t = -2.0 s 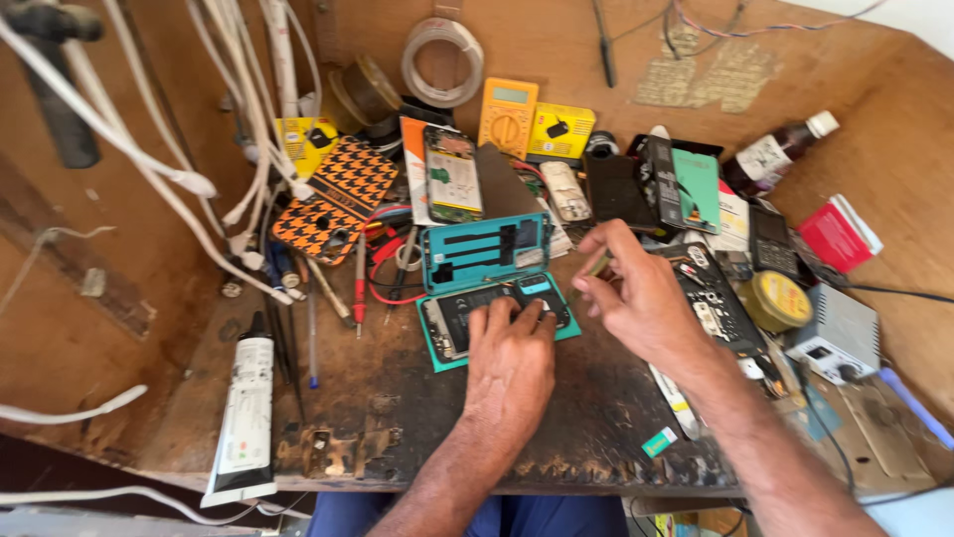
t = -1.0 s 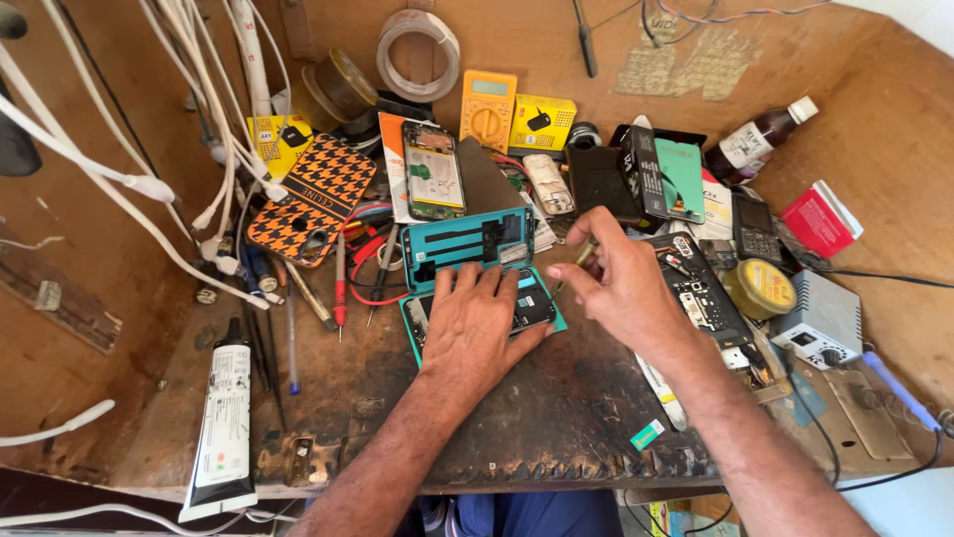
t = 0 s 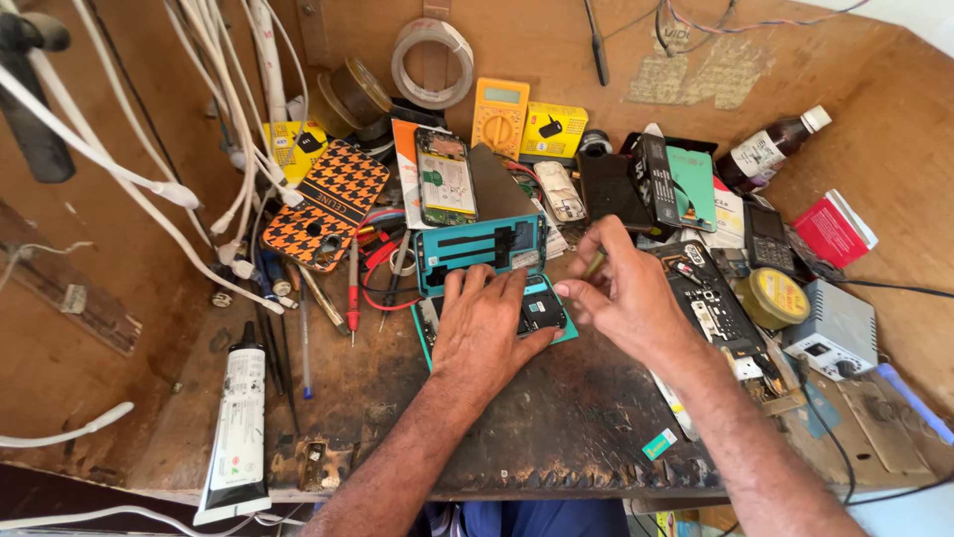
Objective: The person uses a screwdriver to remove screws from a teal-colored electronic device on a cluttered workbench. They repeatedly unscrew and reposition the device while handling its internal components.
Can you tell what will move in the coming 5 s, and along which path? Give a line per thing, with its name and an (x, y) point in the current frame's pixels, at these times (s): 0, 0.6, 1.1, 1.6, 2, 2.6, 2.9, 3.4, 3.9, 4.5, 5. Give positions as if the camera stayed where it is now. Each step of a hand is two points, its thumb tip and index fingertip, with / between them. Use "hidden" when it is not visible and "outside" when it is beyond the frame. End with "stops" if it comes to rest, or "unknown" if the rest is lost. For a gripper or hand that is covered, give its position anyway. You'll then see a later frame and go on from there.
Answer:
small brass screwdriver with black cap: (592, 268) (585, 269) (596, 264) (594, 263) (599, 250) (603, 257) (641, 254) (620, 276) (610, 277) (573, 283) (575, 285)
right hand: (562, 283)/(584, 257) (563, 278)/(582, 259) (581, 272)/(589, 246) (577, 267)/(591, 235) (596, 245)/(627, 201) (586, 259)/(596, 253) (620, 260)/(624, 254) (599, 287)/(606, 279) (592, 281)/(600, 278) (553, 290)/(564, 278) (557, 291)/(561, 282)

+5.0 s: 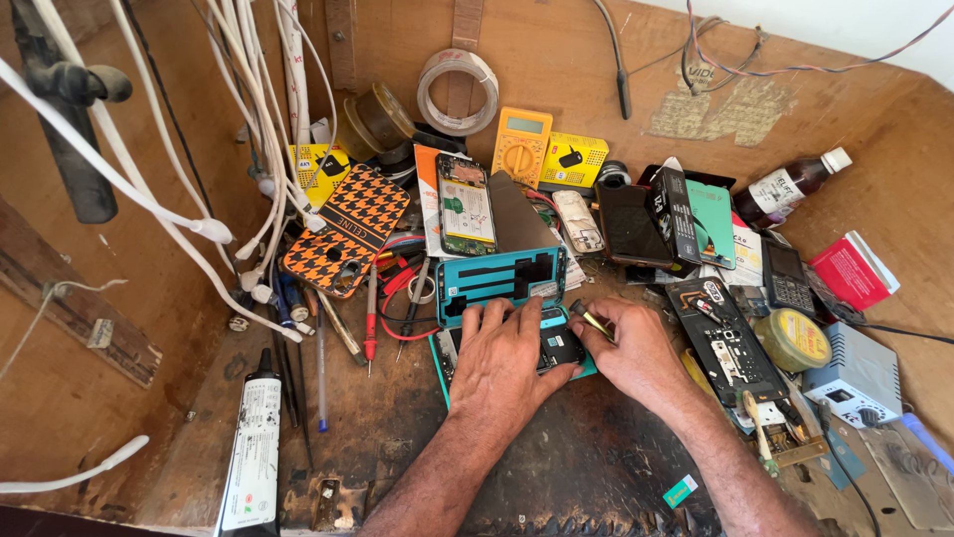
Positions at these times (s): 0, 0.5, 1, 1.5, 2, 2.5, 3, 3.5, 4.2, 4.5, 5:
small brass screwdriver with black cap: (595, 322) (619, 294) (617, 300) (613, 304) (610, 304) (599, 298) (589, 302) stops
right hand: (577, 328)/(580, 319) (605, 300)/(605, 296) (624, 290)/(634, 269) (611, 301)/(624, 274) (611, 301)/(624, 274) (583, 292)/(610, 286) (584, 298)/(613, 286) (588, 303)/(597, 287) (587, 305)/(599, 292) (600, 303)/(598, 290) (579, 303)/(597, 295)

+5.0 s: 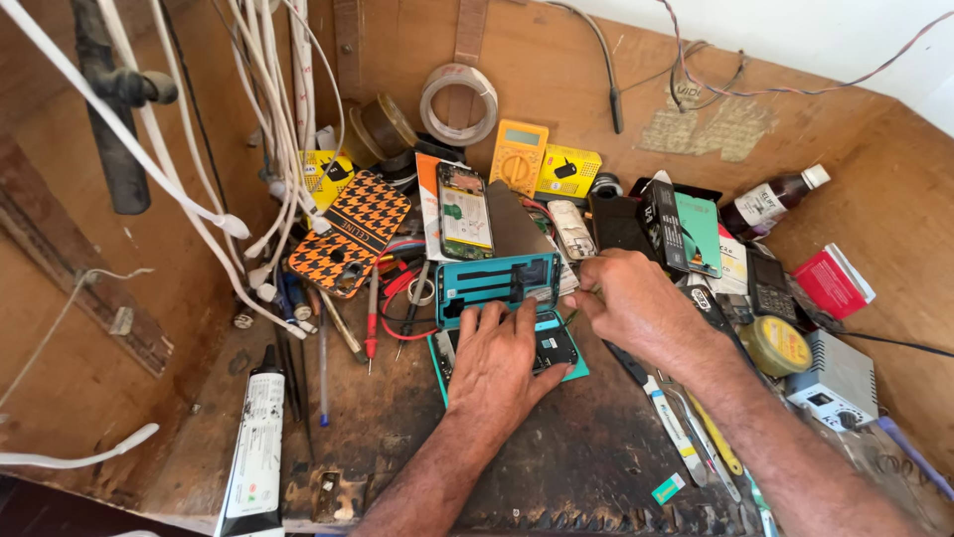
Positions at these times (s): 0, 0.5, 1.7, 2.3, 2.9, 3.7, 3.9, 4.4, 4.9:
small brass screwdriver with black cap: (578, 306) (629, 297) (640, 291) (658, 290) (656, 336) (586, 340) (547, 328) (546, 342) (529, 325)
opened teal smartphone: (504, 336) (507, 341) (507, 344) (532, 337) stops
small black plastic phone part: (625, 361) (625, 361) (625, 361) (625, 361) (621, 354) (528, 342) (507, 350) (493, 354) (487, 355)
left hand: (566, 372)/(529, 299) (460, 332)/(455, 289) (458, 418)/(427, 332) (494, 404)/(459, 324) (509, 387)/(471, 317) (498, 325)/(494, 306) (491, 355)/(486, 344) (484, 356)/(474, 343) (458, 358)/(452, 335)
right hand: (573, 306)/(591, 299) (624, 293)/(631, 289) (635, 294)/(641, 285) (654, 291)/(652, 286) (626, 364)/(647, 360) (546, 362)/(555, 358) (514, 353)/(521, 351) (506, 342)/(514, 349) (496, 341)/(504, 340)

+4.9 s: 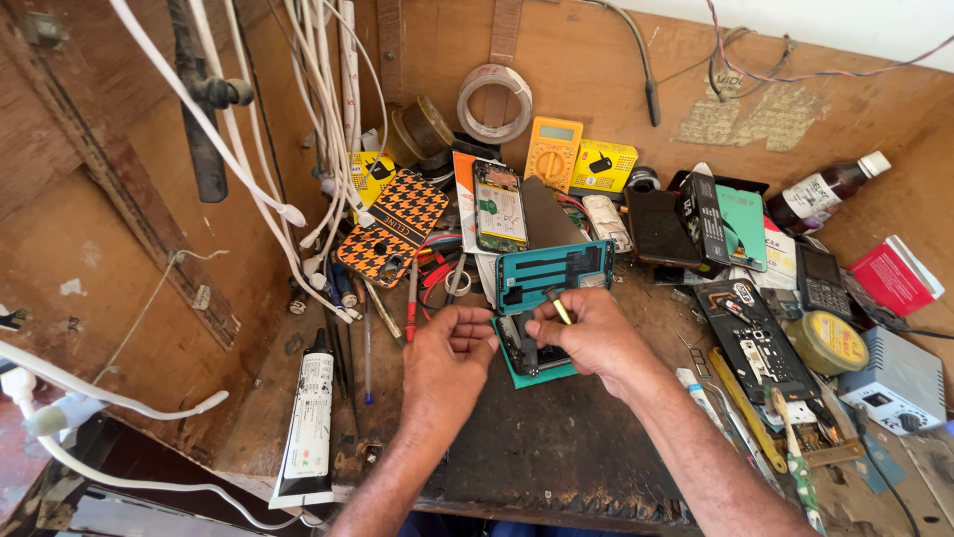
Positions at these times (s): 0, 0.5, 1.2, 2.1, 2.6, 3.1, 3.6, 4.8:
small brass screwdriver with black cap: (562, 312) (542, 300) (539, 298) (544, 305) (549, 312) (552, 322) (548, 328) (546, 320)
left hand: (492, 342)/(487, 320) (528, 381)/(491, 302) (529, 375)/(487, 297) (529, 379)/(485, 300) (529, 381)/(484, 302) (527, 380)/(485, 300) (528, 381)/(483, 301) (534, 388)/(476, 296)
right hand: (530, 327)/(537, 326) (517, 327)/(523, 320) (519, 330)/(521, 321) (519, 322)/(526, 319) (528, 328)/(527, 320) (530, 338)/(528, 321) (519, 354)/(514, 319) (527, 378)/(501, 317)

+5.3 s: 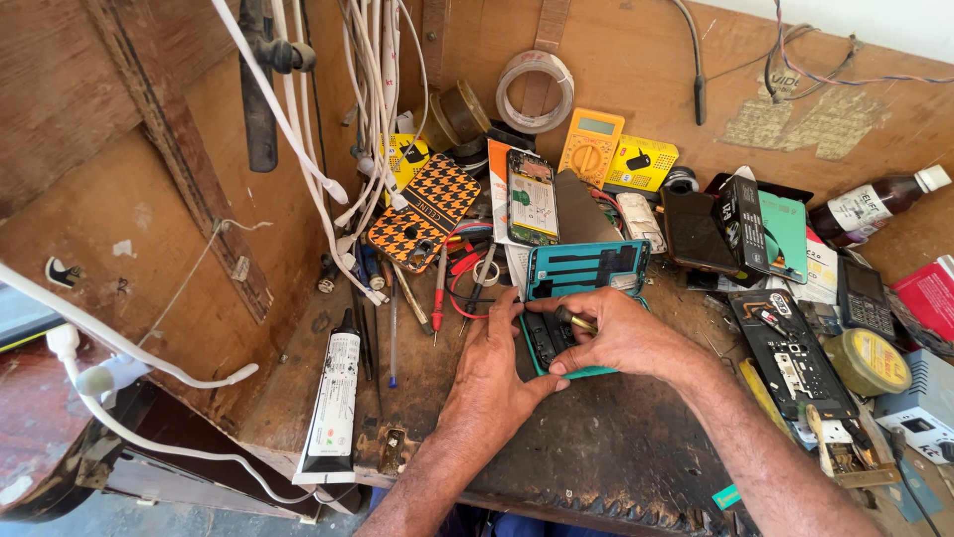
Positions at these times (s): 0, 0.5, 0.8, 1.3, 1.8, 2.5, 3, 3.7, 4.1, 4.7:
small brass screwdriver with black cap: (578, 321) (593, 338) (584, 350) (575, 346) (581, 341) (651, 313) (638, 351) (577, 397) (576, 377) (573, 355)
right hand: (554, 378)/(529, 312) (552, 359)/(539, 316) (560, 365)/(545, 327) (547, 357)/(533, 325) (542, 358)/(533, 318) (641, 335)/(638, 312) (620, 363)/(610, 342) (578, 406)/(554, 346) (580, 387)/(547, 331) (579, 366)/(540, 315)

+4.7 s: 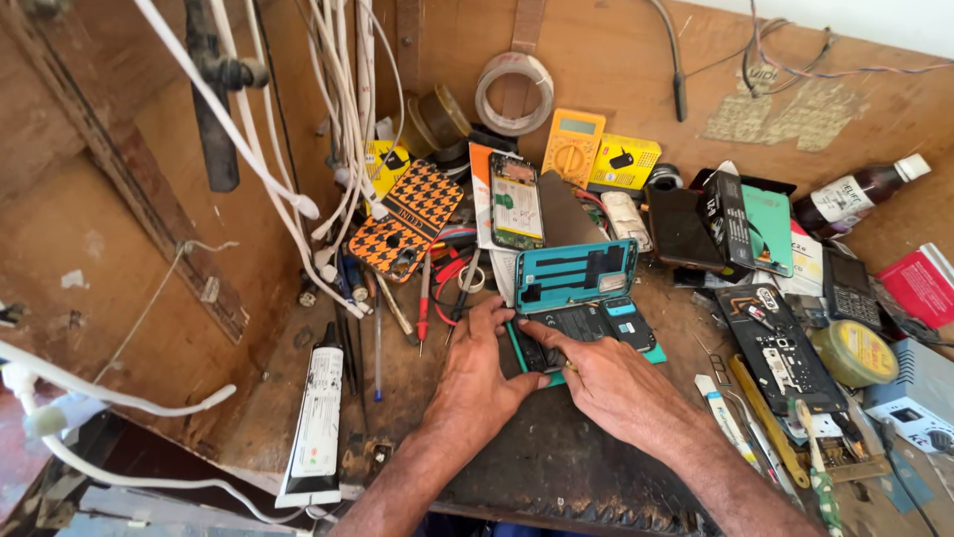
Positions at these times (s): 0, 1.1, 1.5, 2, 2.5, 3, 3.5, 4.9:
small brass screwdriver with black cap: (562, 361) (597, 406) (595, 412) (596, 405) (708, 319) (678, 314) (680, 317) (579, 338)
opened teal smartphone: (580, 321) (584, 335) (584, 342) (584, 341) (581, 344) (584, 341) (583, 345) (574, 337)
left hand: (541, 383)/(497, 301) (544, 386)/(505, 311) (543, 397)/(508, 317) (545, 408)/(532, 351) (541, 404)/(529, 351) (529, 393)/(530, 356) (502, 386)/(515, 341) (540, 339)/(528, 319)
right hand: (568, 372)/(527, 321) (597, 404)/(547, 368) (598, 411)/(546, 376) (594, 407)/(545, 372) (684, 329)/(679, 326) (656, 323)/(665, 320) (658, 327)/(670, 324) (556, 342)/(555, 351)

